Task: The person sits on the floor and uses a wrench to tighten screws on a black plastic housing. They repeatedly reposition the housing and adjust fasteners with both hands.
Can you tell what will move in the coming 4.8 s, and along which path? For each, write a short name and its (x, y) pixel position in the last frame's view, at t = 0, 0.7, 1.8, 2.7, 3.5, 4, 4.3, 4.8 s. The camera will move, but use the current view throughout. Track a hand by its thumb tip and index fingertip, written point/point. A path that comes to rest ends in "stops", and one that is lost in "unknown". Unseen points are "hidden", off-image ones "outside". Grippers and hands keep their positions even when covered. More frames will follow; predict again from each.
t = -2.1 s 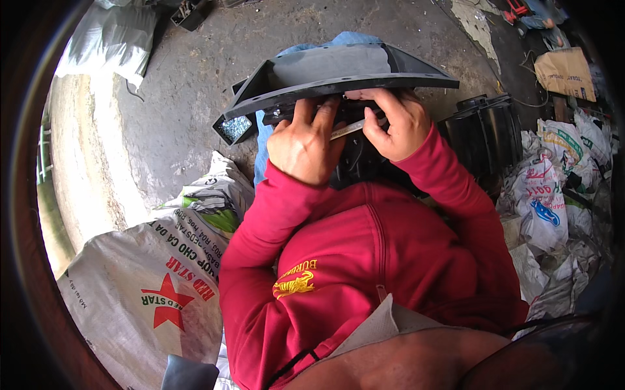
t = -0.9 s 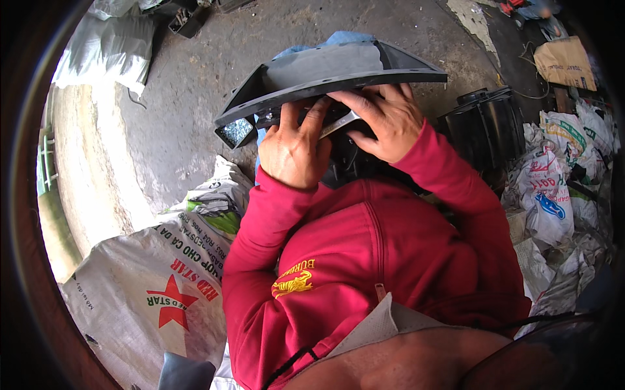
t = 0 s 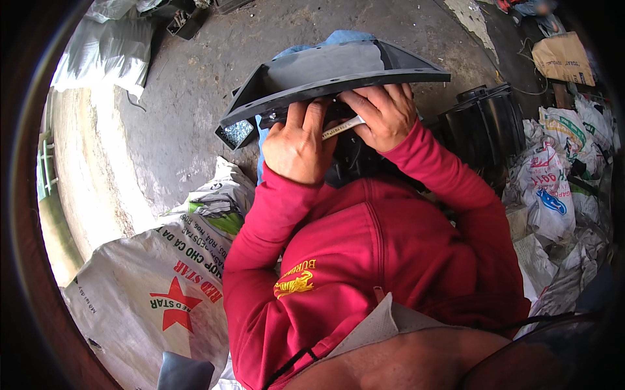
left hand: (328, 135)/(328, 98) (322, 133)/(326, 98) (326, 130)/(325, 97) (328, 133)/(328, 99) (327, 133)/(325, 95) (329, 128)/(327, 96) (331, 129)/(328, 97) (340, 129)/(328, 98)

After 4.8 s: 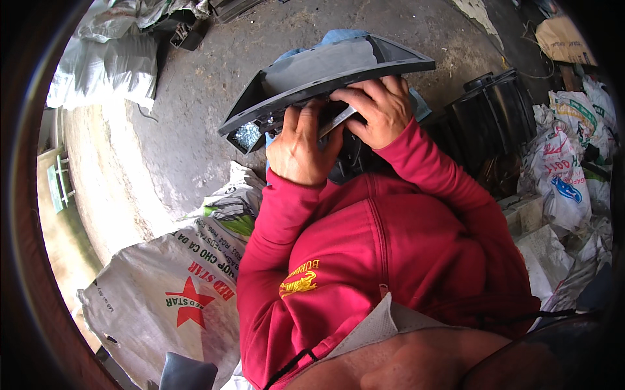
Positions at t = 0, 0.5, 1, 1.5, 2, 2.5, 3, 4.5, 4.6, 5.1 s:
silver combination wrench: (332, 125) (332, 130) (332, 130) (334, 131) (328, 169) (340, 134) (337, 128) (332, 126) (334, 134) (330, 126)
left hand: (337, 128)/(322, 99) (337, 133)/(324, 96) (332, 133)/(315, 99) (335, 137)/(317, 97) (319, 171)/(326, 160) (325, 134)/(326, 100) (324, 134)/(318, 101) stops

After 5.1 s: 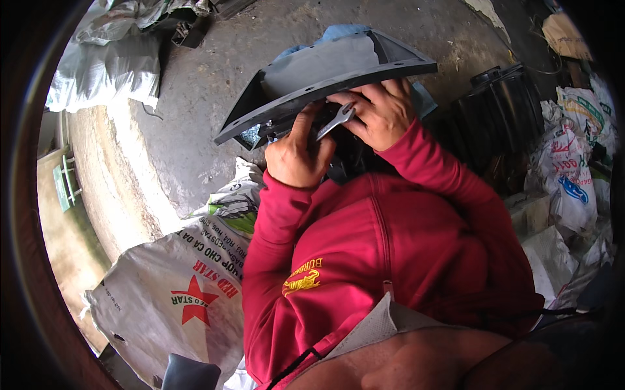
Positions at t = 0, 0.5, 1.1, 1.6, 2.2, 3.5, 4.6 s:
silver combination wrench: (330, 126) (336, 136) (328, 128) (330, 132) (327, 129) (262, 149) (319, 150)
left hand: (326, 136)/(316, 100) (327, 136)/(323, 103) (325, 134)/(314, 99) (331, 135)/(314, 103) (328, 136)/(314, 106) (260, 153)/(255, 145) (325, 134)/(326, 115)
right hand: (342, 115)/(331, 96) (346, 116)/(332, 97) (343, 115)/(330, 96) (343, 117)/(331, 96) (342, 116)/(340, 98) (337, 117)/(338, 96) (329, 120)/(333, 95)

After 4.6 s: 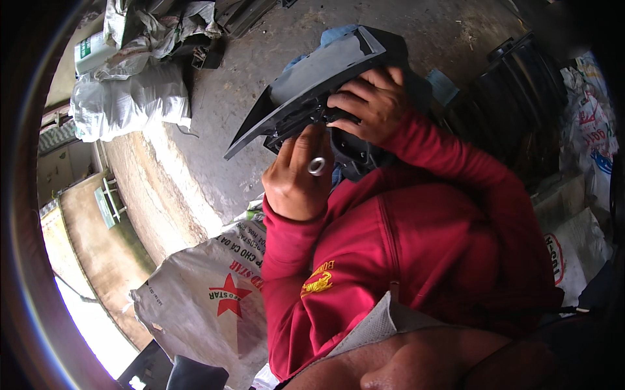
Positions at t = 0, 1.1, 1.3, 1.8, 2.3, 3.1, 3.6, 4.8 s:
silver combination wrench: (318, 154) (332, 140) (284, 146) (326, 148) (275, 170) (293, 136) (289, 122) (351, 119)
left hand: (324, 138)/(318, 122) (332, 130)/(321, 114) (276, 145)/(288, 132) (332, 136)/(324, 118) (284, 142)/(295, 129) (298, 118)/(303, 112) (279, 119)/(296, 108) (337, 115)/(327, 113)
right hand: (334, 123)/(330, 101) (338, 122)/(337, 101) (334, 124)/(333, 105) (335, 123)/(335, 99) (339, 122)/(339, 104) (333, 110)/(333, 91) (332, 112)/(328, 93) (343, 104)/(333, 95)

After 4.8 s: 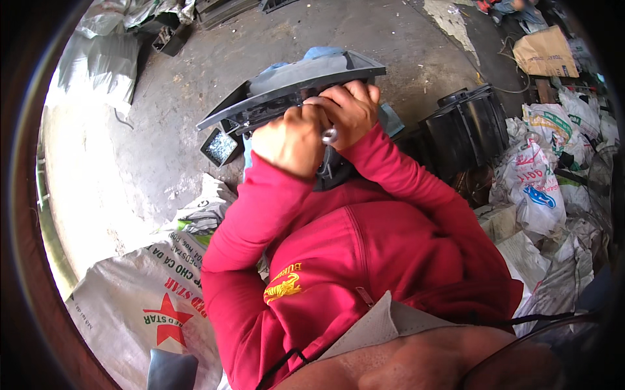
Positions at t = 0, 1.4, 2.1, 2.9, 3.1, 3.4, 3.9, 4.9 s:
silver combination wrench: (325, 131) (249, 121) (253, 124) (261, 125) (262, 134) (335, 120) (266, 139) (338, 128)
left hand: (312, 124)/(303, 119) (240, 112)/(256, 106) (244, 112)/(263, 109) (257, 117)/(276, 114) (272, 115)/(282, 109) (316, 116)/(308, 109) (280, 115)/(282, 112) (319, 121)/(311, 114)
right hand: (317, 115)/(311, 103) (292, 121)/(295, 103) (292, 123)/(298, 105) (306, 122)/(309, 102) (311, 119)/(311, 99) (319, 116)/(314, 97) (310, 121)/(310, 101) (320, 115)/(313, 98)

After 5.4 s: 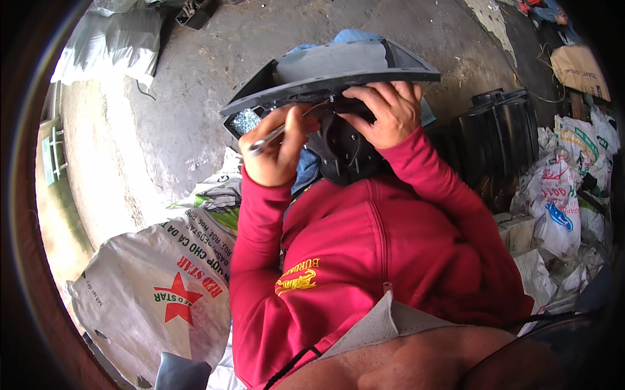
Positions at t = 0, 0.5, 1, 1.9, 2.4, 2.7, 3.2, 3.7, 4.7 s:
black plastic housing: (333, 90) (335, 92) (336, 93) (341, 96) (346, 97) (345, 96) (348, 91) stops
silver combination wrench: (281, 130) (367, 129) (287, 123) (325, 141) (240, 156) (270, 131) (263, 122) (253, 127) (223, 149)
left hand: (299, 110)/(307, 106) (354, 123)/(347, 110) (298, 109)/(315, 105) (336, 113)/(335, 107) (256, 121)/(278, 119) (278, 122)/(277, 104) (274, 123)/(271, 107) (267, 120)/(266, 111) (225, 135)/(230, 127)
right hand: (346, 113)/(349, 94) (353, 111)/(352, 92) (348, 114)/(354, 97) (352, 115)/(363, 93) (361, 114)/(370, 97) (315, 138)/(303, 102) (311, 128)/(291, 95) (307, 121)/(286, 94) (305, 123)/(297, 95)

